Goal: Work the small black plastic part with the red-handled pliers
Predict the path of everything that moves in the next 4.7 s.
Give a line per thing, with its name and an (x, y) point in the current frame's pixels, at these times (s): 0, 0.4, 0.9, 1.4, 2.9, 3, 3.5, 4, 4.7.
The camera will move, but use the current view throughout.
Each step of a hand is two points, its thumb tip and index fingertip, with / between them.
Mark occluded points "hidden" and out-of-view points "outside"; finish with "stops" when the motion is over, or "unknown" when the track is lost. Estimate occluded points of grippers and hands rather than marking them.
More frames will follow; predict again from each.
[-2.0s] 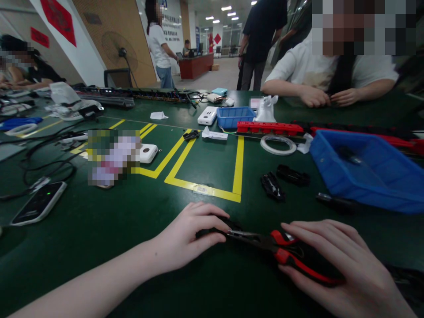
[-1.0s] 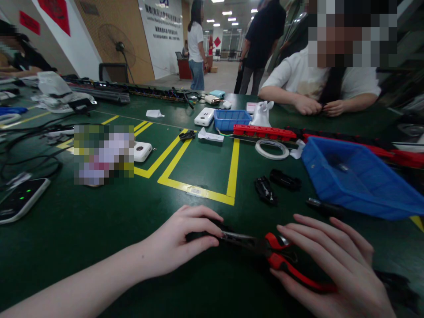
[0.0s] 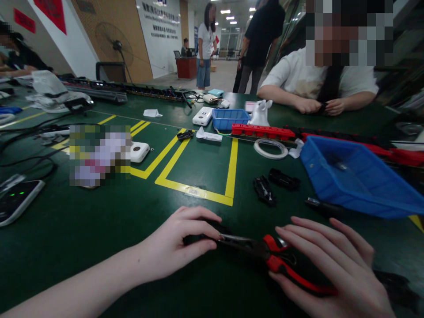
left hand: (213, 241)/(222, 243) (213, 241)/(224, 242) (214, 245)/(227, 237) (212, 246)/(225, 244) (213, 243)/(223, 240) (213, 244)/(224, 239) (213, 242)/(223, 239) (212, 237)/(222, 234) (211, 237)/(222, 235)

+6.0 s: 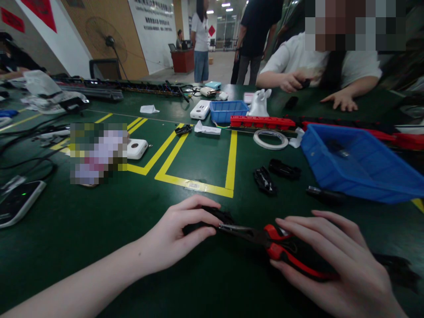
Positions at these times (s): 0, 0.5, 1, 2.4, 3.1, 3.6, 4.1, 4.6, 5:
left hand: (213, 229)/(225, 227) (212, 229)/(222, 227) (213, 231)/(222, 229) (213, 234)/(228, 233) (214, 235)/(223, 232) (214, 235)/(223, 234) (214, 238)/(224, 235) stops

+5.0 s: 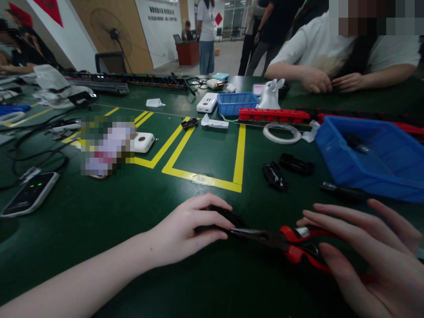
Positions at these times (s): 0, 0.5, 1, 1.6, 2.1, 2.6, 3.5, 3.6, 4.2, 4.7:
red-handled pliers: (289, 245) (285, 244) (289, 243) (283, 244) (280, 242) (285, 238) stops
right hand: (320, 242)/(304, 214) (316, 243)/(296, 223) (320, 243)/(298, 223) (303, 248)/(291, 225) (289, 251)/(285, 222) (293, 248)/(291, 220) (289, 251)/(284, 224) (290, 249)/(286, 223) (293, 248)/(289, 222) (292, 251)/(288, 224)

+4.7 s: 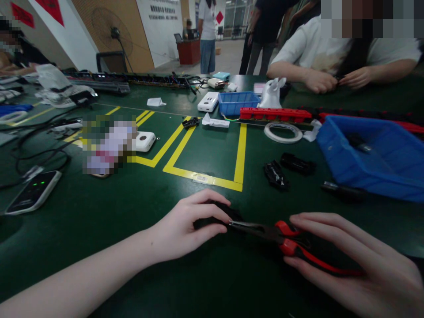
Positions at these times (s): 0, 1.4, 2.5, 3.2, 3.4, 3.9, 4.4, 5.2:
right hand: (293, 250)/(289, 222) (293, 250)/(288, 224) (293, 247)/(288, 222) (290, 250)/(285, 225) (293, 251)/(288, 226) (291, 253)/(281, 220) (290, 252)/(278, 220) (294, 244)/(283, 217)

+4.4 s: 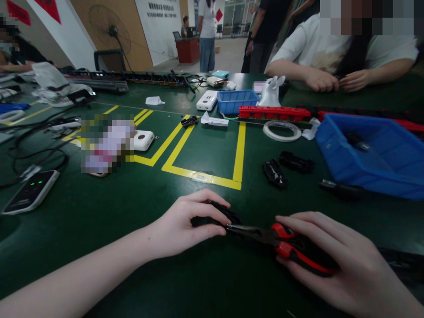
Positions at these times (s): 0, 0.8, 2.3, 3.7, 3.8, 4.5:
small black plastic part: (215, 215) (214, 213) (213, 221) (214, 226) (213, 231) (220, 222)
left hand: (223, 232)/(232, 226) (224, 227)/(232, 224) (220, 231)/(231, 232) (220, 249)/(228, 229) (224, 259)/(228, 229) (216, 232)/(231, 228)
right hand: (288, 250)/(276, 218) (292, 242)/(282, 215) (285, 244)/(275, 217) (287, 241)/(274, 214) (288, 243)/(275, 215) (295, 245)/(275, 220)

